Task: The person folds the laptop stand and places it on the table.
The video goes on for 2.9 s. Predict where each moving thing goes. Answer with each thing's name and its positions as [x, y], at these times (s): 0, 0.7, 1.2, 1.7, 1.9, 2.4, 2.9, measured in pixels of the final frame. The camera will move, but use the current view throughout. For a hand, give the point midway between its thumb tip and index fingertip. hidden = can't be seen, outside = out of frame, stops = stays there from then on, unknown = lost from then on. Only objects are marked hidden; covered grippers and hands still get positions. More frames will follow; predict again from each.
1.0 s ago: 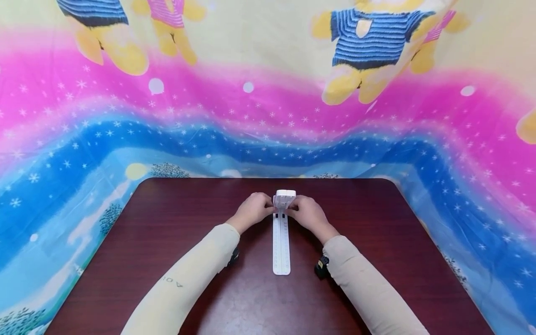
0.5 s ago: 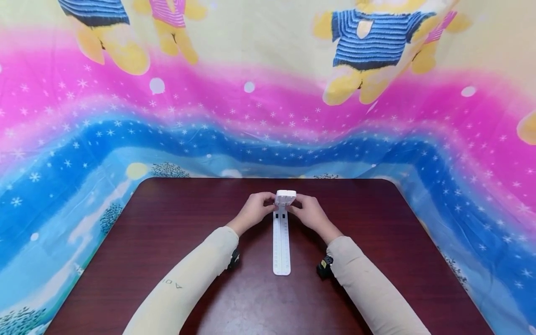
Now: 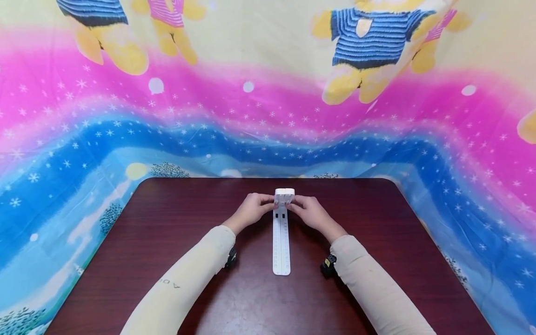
left hand: [281, 202] [280, 205] [280, 212] [280, 219] [280, 221] [281, 226] [280, 228]
right hand: [288, 205] [289, 209] [290, 213] [288, 220] [288, 223] [288, 228] [287, 229]

